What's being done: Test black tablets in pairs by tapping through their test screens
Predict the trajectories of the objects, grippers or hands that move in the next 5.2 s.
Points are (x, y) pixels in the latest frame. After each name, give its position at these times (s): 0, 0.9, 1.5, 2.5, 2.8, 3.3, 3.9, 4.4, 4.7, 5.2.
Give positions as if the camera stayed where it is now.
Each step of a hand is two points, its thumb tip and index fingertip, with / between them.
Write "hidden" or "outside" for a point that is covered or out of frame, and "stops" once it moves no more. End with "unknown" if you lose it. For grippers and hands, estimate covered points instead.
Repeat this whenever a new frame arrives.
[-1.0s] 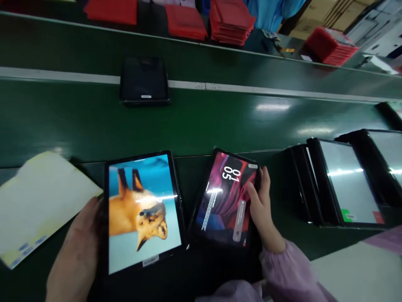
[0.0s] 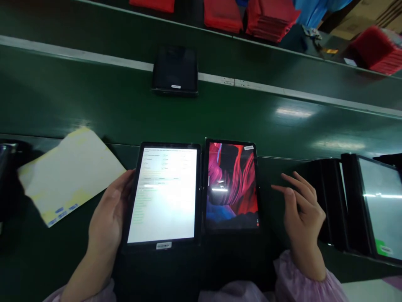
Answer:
left hand: (123, 184)/(133, 174) (127, 184)/(132, 174) (133, 183)/(133, 174) (133, 188)/(132, 175) stops
right hand: (287, 187)/(270, 183) (252, 188)/(239, 185) (232, 197)/(224, 189) (215, 193)/(209, 183) (225, 188)/(218, 182) (236, 183)/(232, 170) (245, 195)/(238, 183) (247, 199)/(238, 190) (250, 209)/(239, 213) (251, 201)/(241, 192)

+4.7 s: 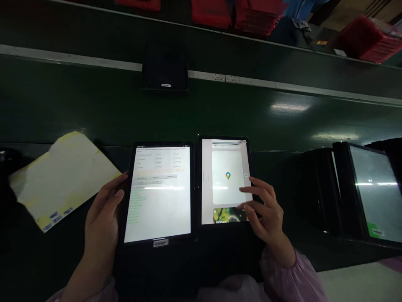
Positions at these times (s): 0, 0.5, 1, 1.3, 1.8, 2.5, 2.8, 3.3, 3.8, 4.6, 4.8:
right hand: (244, 201)/(235, 206) (245, 193)/(236, 185) (247, 196)/(237, 191) (257, 191)/(244, 187) (222, 203)/(212, 200) (228, 180)/(222, 173) (212, 162)/(208, 148) (228, 160)/(220, 148) (250, 200)/(234, 198) (229, 211)/(218, 209) (239, 199)/(227, 195)

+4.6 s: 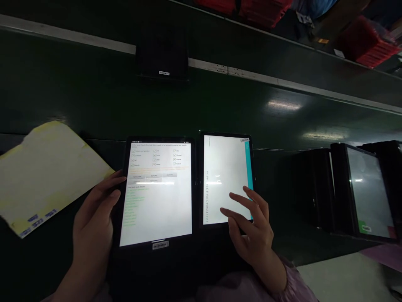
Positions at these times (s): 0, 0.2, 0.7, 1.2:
right hand: (233, 212)/(221, 210) (243, 200)/(231, 196) (245, 182)/(233, 178) (238, 202)/(226, 207)

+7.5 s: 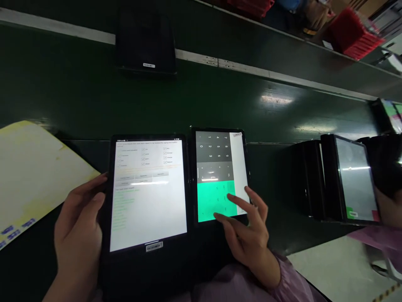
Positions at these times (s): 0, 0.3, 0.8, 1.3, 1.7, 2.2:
left hand: (107, 193)/(107, 182) (106, 191)/(105, 181) (104, 189)/(106, 179) (101, 189)/(105, 179) (98, 190)/(103, 181) (105, 188)/(106, 180)
right hand: (229, 214)/(214, 215) (262, 165)/(239, 165) (218, 141)/(207, 136) (234, 206)/(221, 212) (229, 214)/(216, 216) (240, 215)/(224, 216)

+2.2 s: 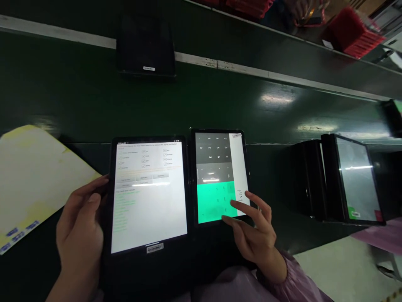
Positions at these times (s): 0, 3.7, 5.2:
black tablet: (221, 177) (221, 177) (237, 119)
right hand: (240, 216)/(224, 217) (231, 237)/(213, 221) (257, 117)/(252, 105)

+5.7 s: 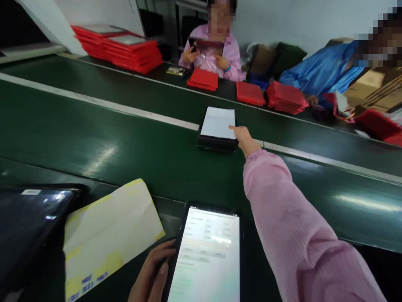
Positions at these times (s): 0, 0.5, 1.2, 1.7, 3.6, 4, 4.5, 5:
black tablet: (207, 260) (210, 283) (234, 289) (234, 289) (233, 285) stops
left hand: (170, 253)/(175, 250) (166, 257)/(171, 248) (198, 278)/(196, 265) (196, 277)/(197, 267) unknown
right hand: (224, 119)/(225, 122) (255, 301)/(243, 291) outside outside (274, 286)/(258, 267) (278, 277)/(260, 266) (265, 274)/(249, 260) (266, 282)/(249, 271)

